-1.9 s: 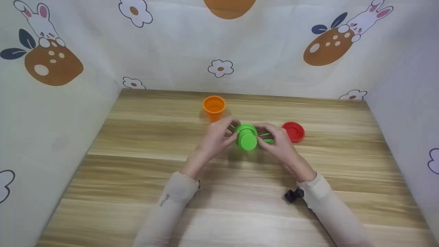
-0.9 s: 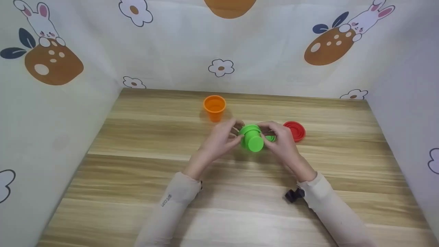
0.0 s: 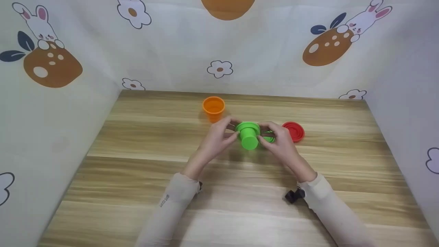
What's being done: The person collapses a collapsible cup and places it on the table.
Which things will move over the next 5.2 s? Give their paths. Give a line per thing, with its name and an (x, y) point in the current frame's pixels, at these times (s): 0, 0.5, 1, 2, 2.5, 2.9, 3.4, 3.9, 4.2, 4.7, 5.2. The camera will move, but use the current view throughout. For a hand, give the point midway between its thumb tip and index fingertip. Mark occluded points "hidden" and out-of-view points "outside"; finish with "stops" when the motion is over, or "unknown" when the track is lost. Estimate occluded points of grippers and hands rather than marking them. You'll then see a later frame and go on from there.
left hand: (237, 131) (239, 135) (241, 134) (239, 133) (245, 137) (240, 132) (238, 133) (243, 136) (240, 133) stops

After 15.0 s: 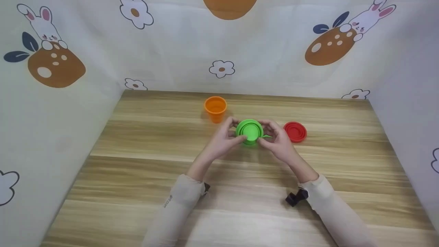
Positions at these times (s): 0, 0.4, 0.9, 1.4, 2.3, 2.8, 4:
green collapsible cup: (250, 132) (248, 130) (248, 131) (247, 133) (249, 134) (250, 137) (250, 142)

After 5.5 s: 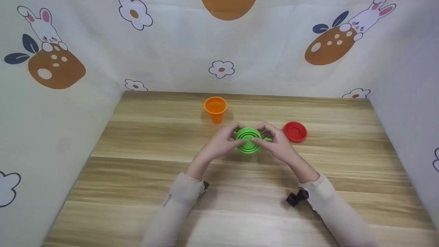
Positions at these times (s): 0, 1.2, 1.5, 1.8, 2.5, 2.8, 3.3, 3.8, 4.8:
green collapsible cup: (248, 140) (246, 134) (246, 134) (247, 132) (242, 129) (241, 131) (239, 135) (239, 139) (239, 140)
left hand: (244, 138) (241, 135) (242, 136) (238, 132) (229, 130) (227, 130) (229, 134) (227, 140) (223, 134)

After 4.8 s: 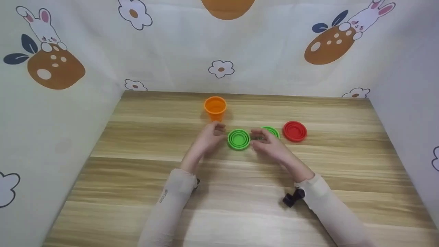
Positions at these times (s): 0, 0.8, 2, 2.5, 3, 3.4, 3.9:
orange collapsible cup: (215, 108) (215, 108) (215, 109) (219, 112) (227, 117) (236, 127) (239, 133)
left hand: (223, 133) (211, 111) (210, 108) (214, 109) (223, 114) (231, 118) (233, 123)
right hand: (249, 139) (249, 138) (237, 125) (238, 123) (244, 123) stops

